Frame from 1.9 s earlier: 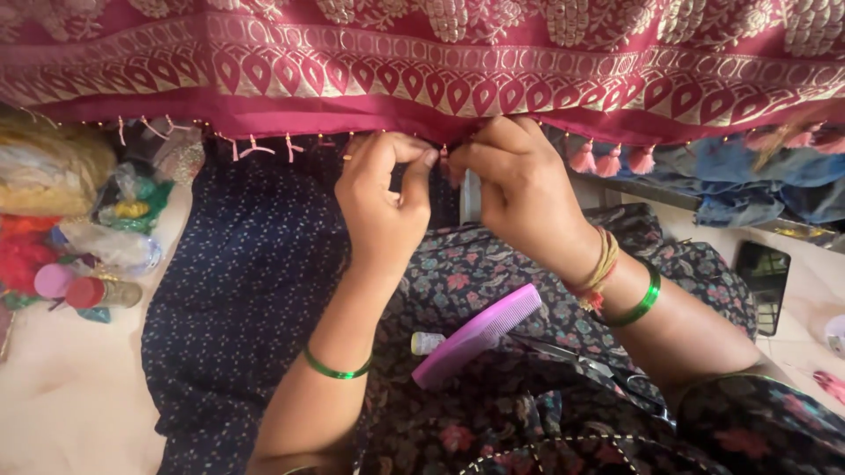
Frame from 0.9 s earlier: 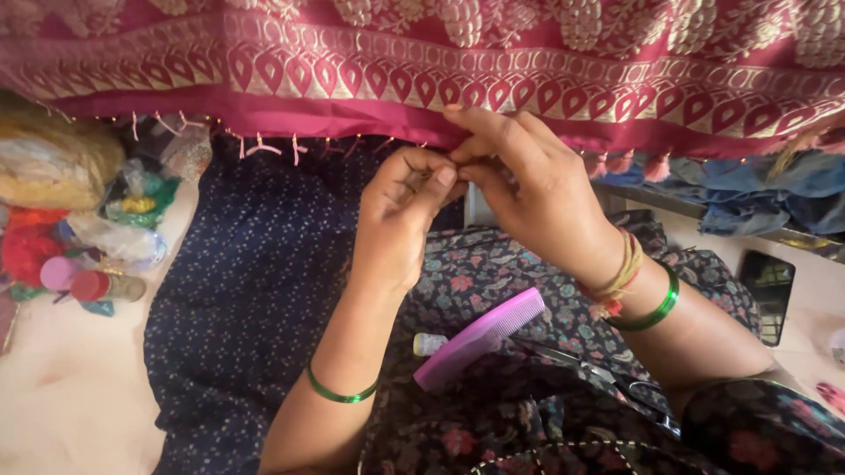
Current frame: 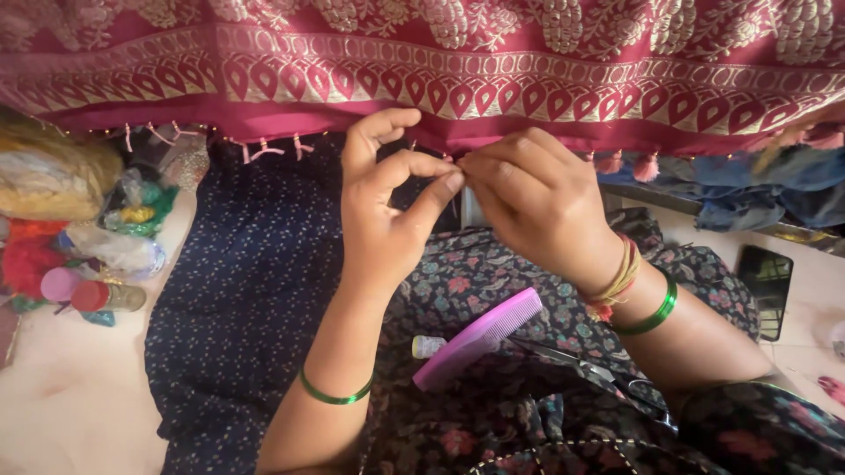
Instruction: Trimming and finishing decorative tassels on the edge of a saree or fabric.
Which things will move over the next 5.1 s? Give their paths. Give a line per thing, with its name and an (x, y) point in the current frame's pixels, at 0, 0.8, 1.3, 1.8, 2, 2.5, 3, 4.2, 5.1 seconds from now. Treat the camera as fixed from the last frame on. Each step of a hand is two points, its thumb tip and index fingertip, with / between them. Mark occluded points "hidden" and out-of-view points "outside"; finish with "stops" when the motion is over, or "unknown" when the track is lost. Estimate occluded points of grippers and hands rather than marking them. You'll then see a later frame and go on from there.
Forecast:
black-handled scissors: (597, 373) (597, 373) (593, 387) (592, 392) (603, 399) (646, 405) (610, 333) (582, 238) (553, 199)
light pink tassel: hidden (449, 187) (448, 174) (440, 177) (466, 159) (445, 156) (419, 171) (412, 170) (407, 196)
thin metal needle: hidden hidden hidden (448, 189) (449, 185) (451, 177) hidden (418, 191) (423, 216)
left hand: (457, 178)/(449, 171) (421, 163)/(416, 168) (447, 203)/(444, 196) (424, 172)/(420, 176) (423, 155)/(418, 160) (428, 165)/(422, 167) (405, 174)/(396, 183) (425, 204)/(432, 198) (413, 228)/(413, 225)
right hand: (478, 171)/(474, 159) (488, 171)/(489, 168) (466, 225)/(462, 220) (622, 397)/(615, 384) (666, 439)/(634, 411) (707, 451)/(688, 415) (627, 403)/(631, 389) (607, 297)/(631, 268) (642, 231)/(643, 204)

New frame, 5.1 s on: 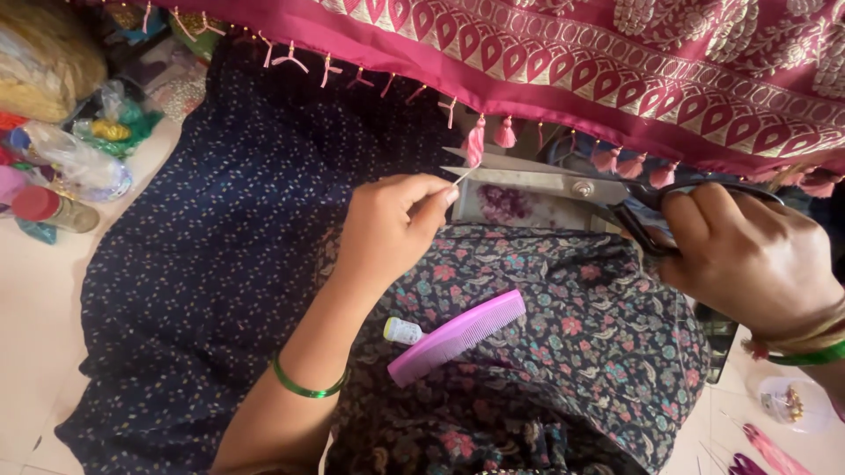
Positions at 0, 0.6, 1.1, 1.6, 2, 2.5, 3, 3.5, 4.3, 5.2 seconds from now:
black-handled scissors: (594, 190) (610, 256) (514, 281) (484, 254) (480, 258) (587, 321) (594, 326) stops
light pink tassel: (474, 144) (479, 155) (452, 139) (446, 144) (442, 143) (496, 112) stops
thin metal needle: (459, 179) (444, 192) (425, 176) (447, 188) (463, 197) (483, 208) (562, 250) (547, 241) (535, 230) (527, 229)
left hand: (448, 189)/(447, 187) (423, 201)/(429, 195) (425, 195)/(423, 188) (434, 198)/(433, 194) (433, 201)/(433, 198) (476, 224)/(474, 222) (547, 256)/(545, 254) (529, 244)/(529, 239) (516, 234)/(517, 233) (507, 233)/(507, 230)
right hand: (670, 240)/(681, 212) (660, 301)/(675, 290) (525, 352)/(540, 334) (489, 325)/(497, 310) (487, 326)/(493, 316) (585, 365)/(603, 353) (600, 277)/(599, 258) (575, 244)/(579, 236) (578, 232)/(564, 216) (569, 215)/(569, 207)

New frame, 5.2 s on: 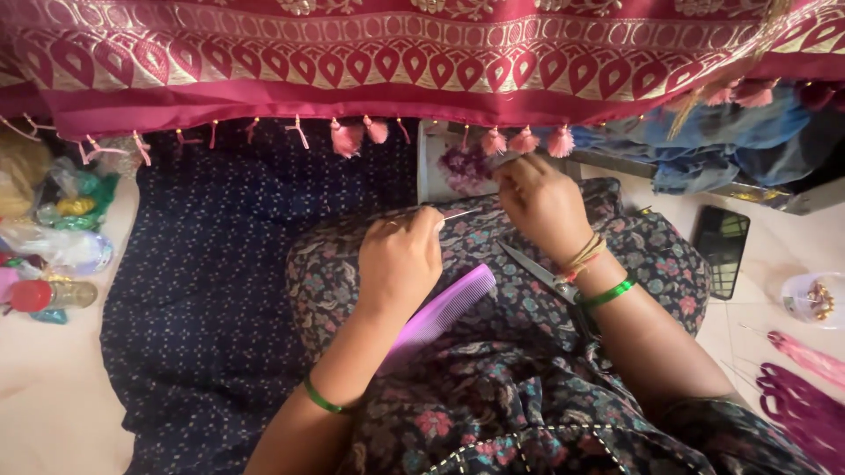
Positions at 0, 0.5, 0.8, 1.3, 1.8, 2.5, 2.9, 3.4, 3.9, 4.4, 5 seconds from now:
pink plastic comb: (437, 313) (437, 313) (437, 313) (437, 313) (437, 313) (437, 313) (437, 313) (456, 287) (482, 167) (486, 166) (481, 180)
light pink tassel: (346, 139) (346, 139) (346, 139) (346, 139) (346, 139) (346, 139) (346, 139) (341, 154) (357, 165) (365, 158) (361, 157)
left hand: (438, 224)/(438, 222) (431, 222)/(431, 225) (430, 224)/(430, 227) (447, 227)/(444, 229) (512, 245)/(510, 242) (478, 240)/(475, 238) (346, 120)/(346, 97) (356, 119)/(367, 137) (364, 134)/(382, 140) (360, 123)/(377, 132) (356, 124)/(372, 134)
right hand: (502, 186)/(500, 178) (476, 205)/(473, 196) (496, 191)/(496, 172) (509, 206)/(507, 195) (745, 274)/(744, 268) (734, 316)/(735, 316) (521, 313)/(508, 303) (451, 285)/(436, 285) (447, 175)/(432, 157) (444, 177)/(434, 153) (465, 184)/(436, 169)

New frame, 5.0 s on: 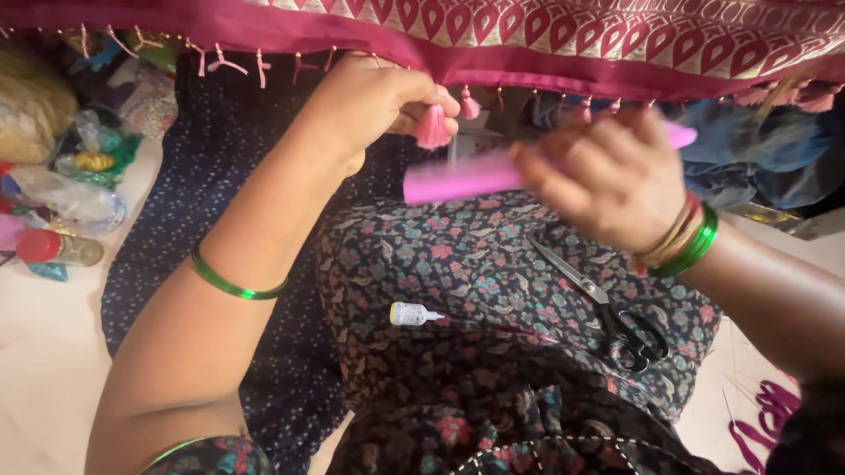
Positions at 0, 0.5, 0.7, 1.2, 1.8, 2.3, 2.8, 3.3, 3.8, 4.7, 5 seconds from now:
pink plastic comb: (544, 165) (501, 280) (502, 324) stops
black-handled scissors: (597, 294) (597, 294) (597, 294) (612, 304) (668, 279) (614, 198) (541, 139) (536, 135) (587, 188) (638, 296) (628, 300)
light pink tassel: (433, 125) (439, 103) (433, 85) (428, 103) (430, 110) (433, 115) (442, 93) (450, 89) (436, 86) (392, 91) (386, 79)
left hand: (437, 89)/(450, 103) (447, 111)/(457, 118) (442, 148)/(434, 119) (428, 80)/(434, 81) (425, 90)/(434, 91) (430, 101)/(440, 107) (430, 116)/(444, 111) (437, 114)/(446, 110) (495, 147)/(501, 146) (376, 75)/(406, 81) (413, 85)/(420, 77)
right hand: (545, 162)/(521, 143) (522, 282)/(503, 264) (575, 316)/(566, 290) (646, 371)/(654, 334) (670, 328)/(683, 318) (632, 268)/(664, 228) (584, 217)/(624, 175) (584, 208)/(619, 172) (621, 249)/(660, 223) (643, 330)/(661, 325) (650, 354)/(666, 333)

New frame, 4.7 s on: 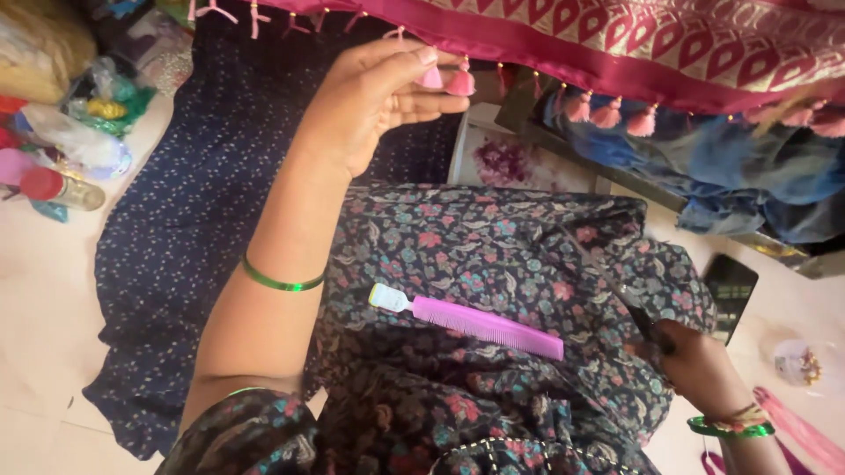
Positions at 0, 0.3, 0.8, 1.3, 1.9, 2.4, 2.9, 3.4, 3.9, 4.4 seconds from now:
black-handled scissors: (634, 313) (623, 317) (630, 322) (631, 283) stops
light pink tassel: (430, 77) (423, 65) (396, 62) (420, 49) (447, 35) stops
left hand: (422, 56)/(447, 67) (454, 72)/(460, 66) (445, 60)/(442, 66) (503, 140)/(514, 138) (493, 154)/(498, 151) (445, 155)/(448, 152) (555, 168)/(560, 167) (570, 231)/(572, 226) (577, 240)/(578, 233) (587, 261)/(591, 257)
right hand: (634, 345)/(653, 344) (638, 371)/(655, 353) (641, 375)/(646, 361) (740, 368)/(740, 374) (715, 432)/(721, 436) (696, 393)/(702, 394) (670, 359)/(708, 348) (706, 356)/(723, 345) (843, 348)/(843, 358) (690, 406)/(711, 388)

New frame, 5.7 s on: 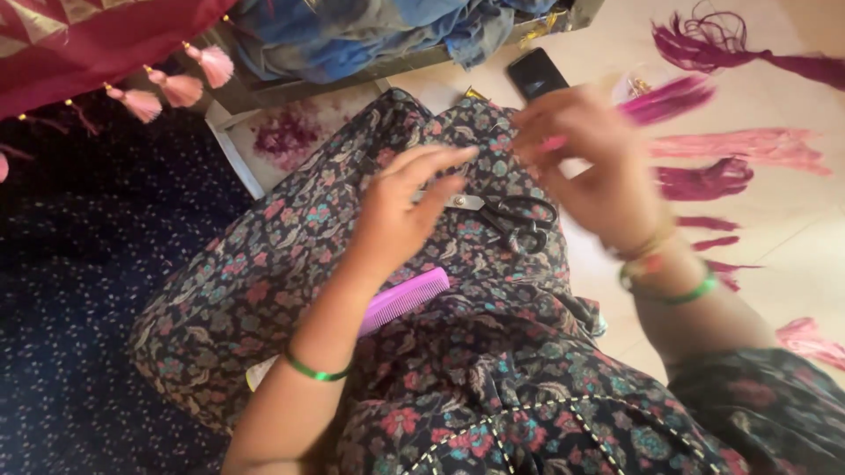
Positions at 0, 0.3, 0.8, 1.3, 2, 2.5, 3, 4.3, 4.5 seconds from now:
pink plastic comb: (392, 305) (392, 305) (394, 300) (681, 135) (515, 158) (508, 166) (610, 129) (510, 200) (573, 149)
magenta thread bundle: (656, 104) (460, 184) (601, 102) (513, 162) (496, 161) (518, 152) (498, 164) (479, 175) (476, 182)
left hand: (452, 180)/(457, 157) (466, 153)/(474, 145) (633, 52)/(635, 50) (450, 185)/(458, 176) (428, 189)/(433, 181) (436, 187)/(447, 183) (426, 199)/(439, 205) (402, 225)/(413, 231) (401, 227)/(413, 234)
right hand: (555, 148)/(541, 130) (482, 228)/(469, 210) (430, 296)/(399, 284) (678, 187)/(624, 171) (537, 196)/(542, 176) (552, 200)/(548, 186) (582, 166)/(583, 164) (557, 200)/(552, 191) (577, 183)/(580, 175)

